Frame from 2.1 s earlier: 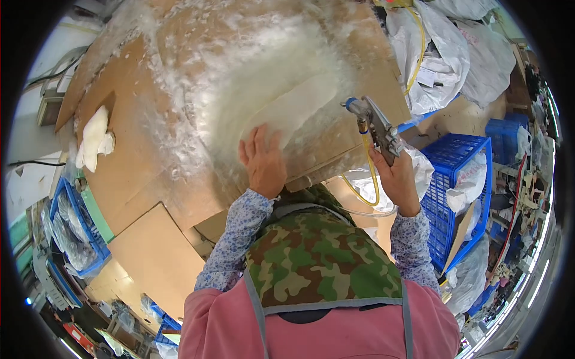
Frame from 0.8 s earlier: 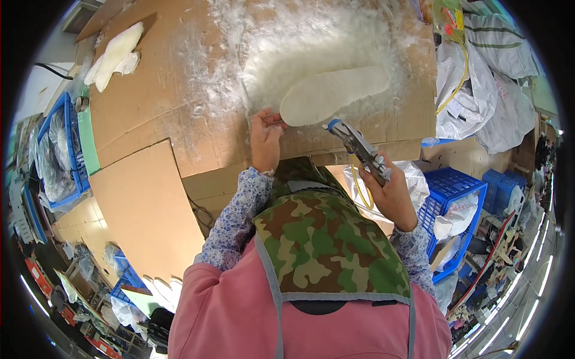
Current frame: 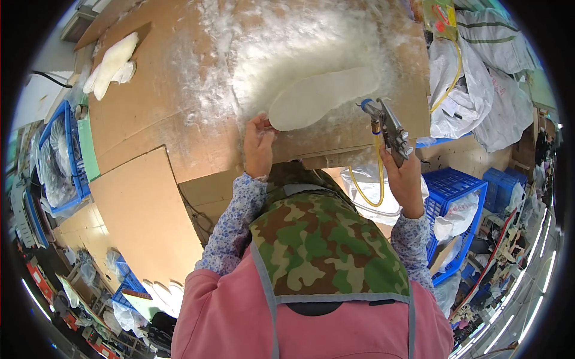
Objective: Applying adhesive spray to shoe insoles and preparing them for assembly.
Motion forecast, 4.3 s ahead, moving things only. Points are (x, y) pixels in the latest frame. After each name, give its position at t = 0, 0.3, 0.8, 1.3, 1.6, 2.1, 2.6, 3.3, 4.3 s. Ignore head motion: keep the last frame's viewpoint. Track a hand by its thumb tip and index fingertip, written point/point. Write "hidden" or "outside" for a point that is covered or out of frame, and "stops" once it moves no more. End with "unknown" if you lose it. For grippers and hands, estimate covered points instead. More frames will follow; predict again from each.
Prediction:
metal spray gun with blue nozzle: (388, 127) (347, 149) (382, 128) (416, 111) (432, 120) (342, 91) (305, 125) (318, 117) (366, 139)
white shoe insole: (321, 94) (321, 93) (319, 93) (317, 93) (234, 147) (165, 244) (130, 248) (125, 258) (127, 254)
white shoe insole: (114, 63) (114, 63) (114, 63) (114, 63) (114, 63) (114, 63) (114, 63) (114, 63) (112, 46)
left hand: (269, 132)/(265, 115) (268, 129)/(265, 113) (270, 126)/(260, 109) (269, 125)/(268, 112) (203, 181)/(193, 161) (167, 274)/(161, 270) (138, 277)/(134, 276) (133, 278)/(132, 277) (118, 38)/(110, 38)
right hand: (383, 150)/(387, 144) (356, 170)/(358, 154) (384, 150)/(388, 135) (414, 130)/(413, 132) (428, 142)/(423, 131) (354, 129)/(346, 114) (317, 163)/(314, 151) (329, 156)/(323, 138) (352, 170)/(358, 153)

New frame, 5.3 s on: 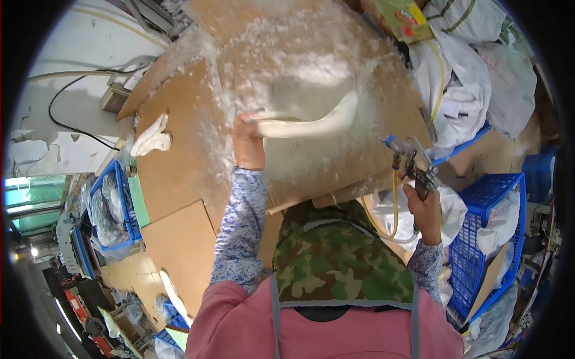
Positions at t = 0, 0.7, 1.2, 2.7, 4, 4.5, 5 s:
metal spray gun with blue nozzle: (413, 165) (407, 160) (392, 172) (379, 166) (351, 173) (313, 187) (315, 192)
white shoe insole: (310, 126) (321, 139) (308, 150) hidden (306, 151) (301, 153) (296, 155)
left hand: (253, 125)/(251, 116) (288, 144)/(286, 139) (252, 176)/(250, 164) unknown
right hand: (406, 187)/(406, 184) (397, 184)/(398, 175) (384, 191)/(385, 180) (376, 185)/(382, 176) (351, 191)/(357, 180) (322, 205)/(322, 191) (321, 209)/(322, 196)

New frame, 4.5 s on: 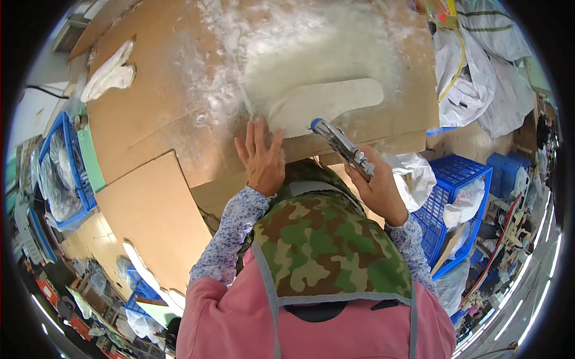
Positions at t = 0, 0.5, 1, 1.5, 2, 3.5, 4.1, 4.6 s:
metal spray gun with blue nozzle: (342, 147) (343, 153) (336, 160) (373, 139) (347, 161) (340, 94) (305, 102) (320, 101)
white shoe insole: (324, 102) (321, 104) (321, 104) (323, 104) (325, 103) (134, 202) (164, 254) (152, 265)
right hand: (351, 170)/(352, 154) (350, 175)/(351, 159) (348, 184)/(345, 163) (376, 160)/(379, 150) (358, 185)/(359, 164) (342, 121)/(342, 119) (321, 138)/(317, 125) (326, 137)/(325, 123)

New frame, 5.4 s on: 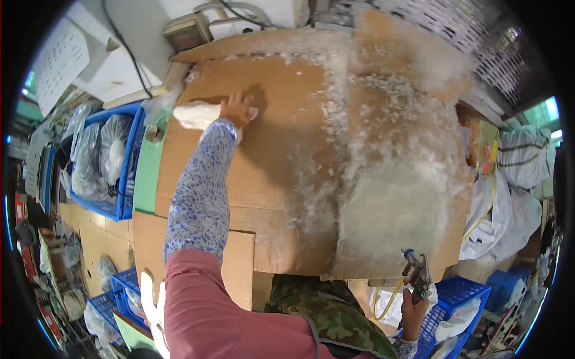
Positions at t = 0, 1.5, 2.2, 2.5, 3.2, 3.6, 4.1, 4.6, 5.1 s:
metal spray gun with blue nozzle: (417, 273) (447, 281) (432, 275) (443, 276) (434, 266) (412, 271) (399, 276) (381, 278) (385, 273)
white shoe insole: (214, 113) (444, 206) (395, 227) (379, 224) (381, 226) stops
left hand: (248, 110)/(247, 96) (426, 188)/(444, 185) (375, 242)/(388, 229) (402, 242)/(413, 232) (396, 250)/(407, 239) (391, 252)/(404, 240) (347, 260)/(356, 243) (335, 262)/(347, 245) (334, 262)/(348, 245)
right hand: (405, 291)/(409, 282) (438, 296)/(440, 288) (424, 291)/(426, 286) (434, 289)/(435, 281) (425, 281)/(429, 273) (409, 288)/(413, 277) (398, 293)/(403, 280) (383, 296)/(387, 280) (386, 292)/(391, 277)

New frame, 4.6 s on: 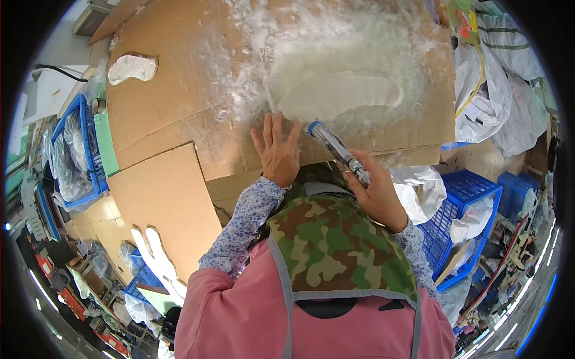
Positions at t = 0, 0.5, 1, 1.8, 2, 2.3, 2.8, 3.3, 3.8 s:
metal spray gun with blue nozzle: (340, 152) (345, 146) (373, 136) (430, 141) (400, 142) (397, 140) (422, 138) (415, 138) (416, 137)
left hand: (291, 147)/(297, 123) (289, 147)/(298, 123) (291, 146)/(299, 124) (383, 131)/(391, 112) (393, 137)/(397, 113) (384, 138)/(389, 114) (386, 137)/(386, 126) (384, 140)/(389, 120) (384, 144)/(386, 127)
right hand: (349, 177)/(349, 153) (354, 172)/(355, 150) (375, 159)/(379, 144) (419, 162)/(420, 154) (399, 167)/(404, 149) (397, 162)/(403, 147) (416, 157)/(422, 149) stops

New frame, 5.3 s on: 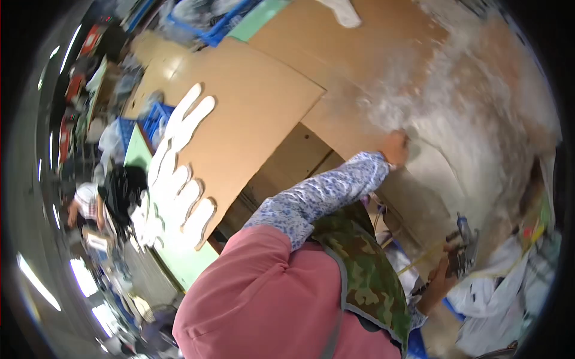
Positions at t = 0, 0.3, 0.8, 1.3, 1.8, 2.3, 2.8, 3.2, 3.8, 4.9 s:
metal spray gun with blue nozzle: (461, 244) (462, 225) (447, 196) (436, 182) (438, 198) (437, 239) (450, 277) (442, 277) (440, 287) (431, 289)
white shoe insole: (433, 172) (377, 147) (211, 133) (203, 135) (203, 135) (203, 135) (203, 135) (203, 135) hidden hidden
white shoe insole: (341, 9) (341, 9) (341, 9) (341, 9) (332, 2) (361, 19) (446, 209) (447, 213) (443, 212) (450, 206)
left hand: (398, 143)/(403, 136) (335, 127)/(340, 117) (191, 162)/(188, 158) (174, 155)/(172, 150) (347, 33)/(352, 21) (384, 26)/(389, 13) (445, 236)/(463, 225) (410, 221)/(429, 224) (402, 225)/(414, 231) (440, 169)/(452, 168)
right hand: (445, 256)/(449, 247) (446, 241)/(446, 233) (428, 219)/(434, 205) (421, 206)/(424, 194) (417, 213)/(423, 204) (418, 247)/(419, 245) (433, 283)/(439, 277) (426, 283)/(432, 278) (423, 290)/(428, 285) (414, 290)/(420, 286)

